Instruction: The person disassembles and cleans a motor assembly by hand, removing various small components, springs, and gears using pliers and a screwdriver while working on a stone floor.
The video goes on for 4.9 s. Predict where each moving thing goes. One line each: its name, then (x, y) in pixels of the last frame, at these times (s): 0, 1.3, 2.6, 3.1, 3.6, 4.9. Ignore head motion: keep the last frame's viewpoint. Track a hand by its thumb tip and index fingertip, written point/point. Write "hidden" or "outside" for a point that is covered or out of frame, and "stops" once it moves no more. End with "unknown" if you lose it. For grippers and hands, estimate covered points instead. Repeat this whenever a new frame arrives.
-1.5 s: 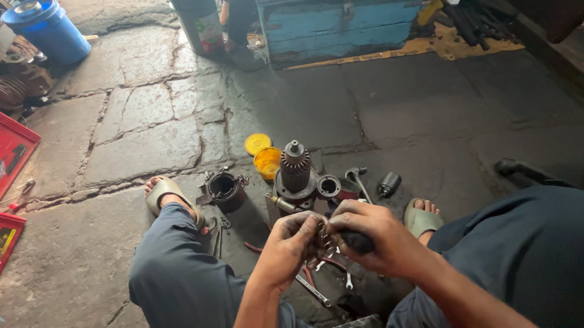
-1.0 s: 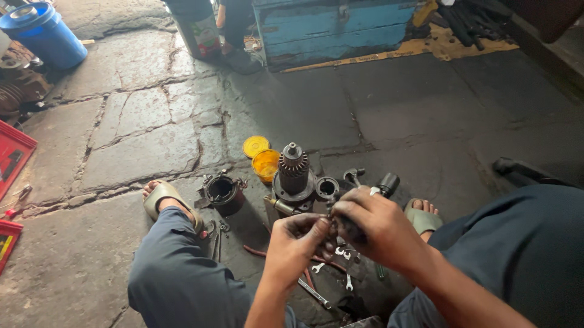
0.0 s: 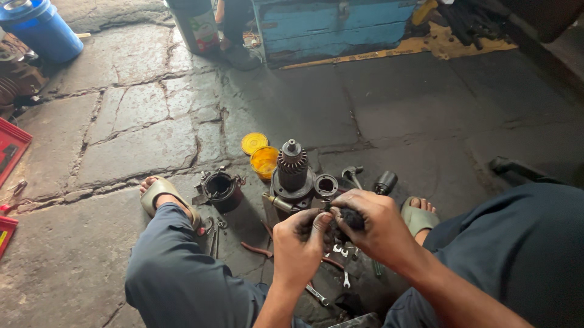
black cleaning rag: (350, 220) (344, 227) (345, 217) (338, 217) (350, 221) (359, 203)
left hand: (328, 214)/(328, 213) (326, 218)/(327, 220) (326, 213)/(329, 218) (317, 212)/(318, 207) (316, 216)/(326, 227) (315, 219)/(313, 206)
right hand: (335, 219)/(335, 203) (334, 227)/(332, 206) (337, 219)/(333, 200) (326, 215)/(325, 199) (329, 217)/(328, 201) (345, 199)/(342, 189)

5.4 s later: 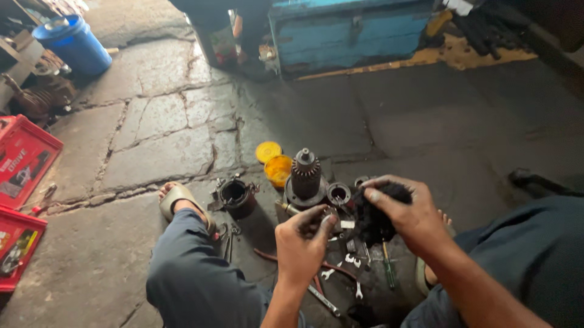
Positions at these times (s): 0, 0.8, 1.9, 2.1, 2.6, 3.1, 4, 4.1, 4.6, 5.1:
black cleaning rag: (376, 214) (363, 217) (356, 229) (359, 230) (360, 222) (362, 223) (356, 220) (358, 220) (356, 224) (361, 226)
left hand: (332, 218)/(325, 206) (332, 214)/(329, 206) (339, 217)/(336, 212) (340, 219)/(338, 214) (334, 219)/(334, 220) (330, 220)/(338, 227) (331, 215)/(336, 211) (331, 216)/(338, 212) (335, 221)/(338, 216) (333, 224)/(342, 218)
right hand: (367, 191)/(361, 187) (355, 203)/(351, 195) (349, 209)/(346, 207) (352, 208)/(349, 206) (344, 224)/(339, 210) (341, 220)/(335, 209) (351, 216)/(339, 200) (351, 213)/(337, 202) (352, 225)/(342, 204) (354, 221)/(341, 207)

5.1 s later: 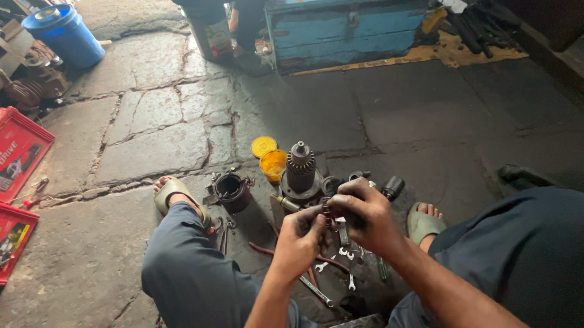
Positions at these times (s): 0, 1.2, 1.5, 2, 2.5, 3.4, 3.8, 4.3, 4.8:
black cleaning rag: (353, 219) (350, 215) (347, 220) (355, 217) (357, 217) (362, 209) (355, 220) (362, 222) (357, 223)
small metal coil spring: (326, 207) (325, 208) (327, 209) (329, 212) (330, 209) (328, 205) (333, 201) (341, 212) (335, 206)
left hand: (326, 217)/(334, 211) (324, 211)/(334, 207) (329, 212)/(333, 209) (328, 215)/(338, 215) (330, 214)/(340, 215) (324, 208)/(335, 205) (329, 208)/(333, 197) (334, 220)/(339, 210) (331, 211)/(330, 203)
right hand: (346, 213)/(333, 200) (347, 217)/(333, 198) (342, 220)/(331, 200) (344, 212)/(333, 200) (346, 211)/(341, 199) (353, 196)/(349, 192) (346, 200)/(340, 197) (350, 209)/(350, 204) (347, 206)/(342, 203)

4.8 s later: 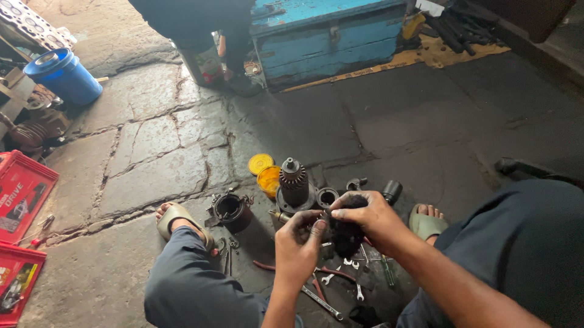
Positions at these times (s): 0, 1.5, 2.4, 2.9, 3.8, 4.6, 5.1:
black cleaning rag: (348, 231) (374, 192) (327, 259) (327, 278) (319, 243) (314, 236) (308, 241)
small metal coil spring: (325, 216) (311, 224) (305, 211) (280, 214) hidden (338, 217) (330, 194)
left hand: (321, 222)/(320, 213) (322, 229)/(319, 215) (305, 213)/(306, 212) (272, 213)/(290, 212) (326, 247)/(316, 247) (321, 229)/(320, 231) (333, 238)/(326, 242)
right hand: (337, 215)/(332, 212) (360, 186)/(360, 182) (329, 268)/(319, 254) (335, 283)/(322, 269) (348, 260)/(351, 256) (336, 222)/(337, 214) (328, 197)/(329, 187)

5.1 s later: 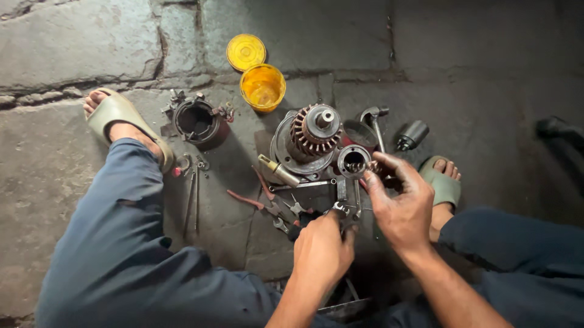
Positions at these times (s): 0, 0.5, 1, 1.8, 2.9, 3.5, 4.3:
black cleaning rag: (315, 220) (310, 215) (306, 223) (304, 237) hidden (312, 219) (314, 225)
small metal coil spring: (370, 168) (339, 161) (333, 159) stops
left hand: (355, 229)/(340, 226) (357, 233)/(342, 228) (356, 240)/(344, 234) (353, 270)/(353, 253) (310, 231)/(298, 217) (308, 204)/(310, 203) (307, 207)/(304, 210)
right hand: (367, 175)/(374, 157) (341, 168)/(348, 149) (329, 168)/(338, 150) (325, 187)/(333, 168) (319, 189)/(325, 170) (314, 209)/(313, 209) (310, 186)/(317, 168)

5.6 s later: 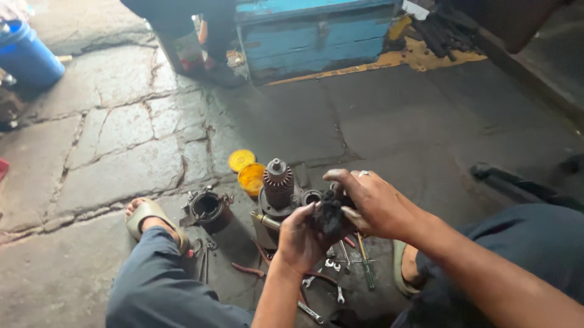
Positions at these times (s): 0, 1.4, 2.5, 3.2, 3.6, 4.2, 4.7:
black cleaning rag: (328, 215) (321, 215) (314, 191) (325, 213) (324, 213) (323, 205) (319, 206)
small metal washer: hidden hidden hidden hidden hidden (339, 182) (350, 176)
left hand: (309, 204)/(333, 199) (301, 188)/(312, 202) (284, 196)/(304, 190) (311, 202)/(324, 191) (309, 200)/(326, 190) (306, 201)/(316, 175) (299, 203)/(314, 174)
right hand: (344, 211)/(327, 174) (337, 200)/(327, 164) (326, 236)/(319, 225) (341, 195)/(339, 187) (343, 197)/(333, 187) (343, 188)/(335, 171) (353, 184)/(338, 172)

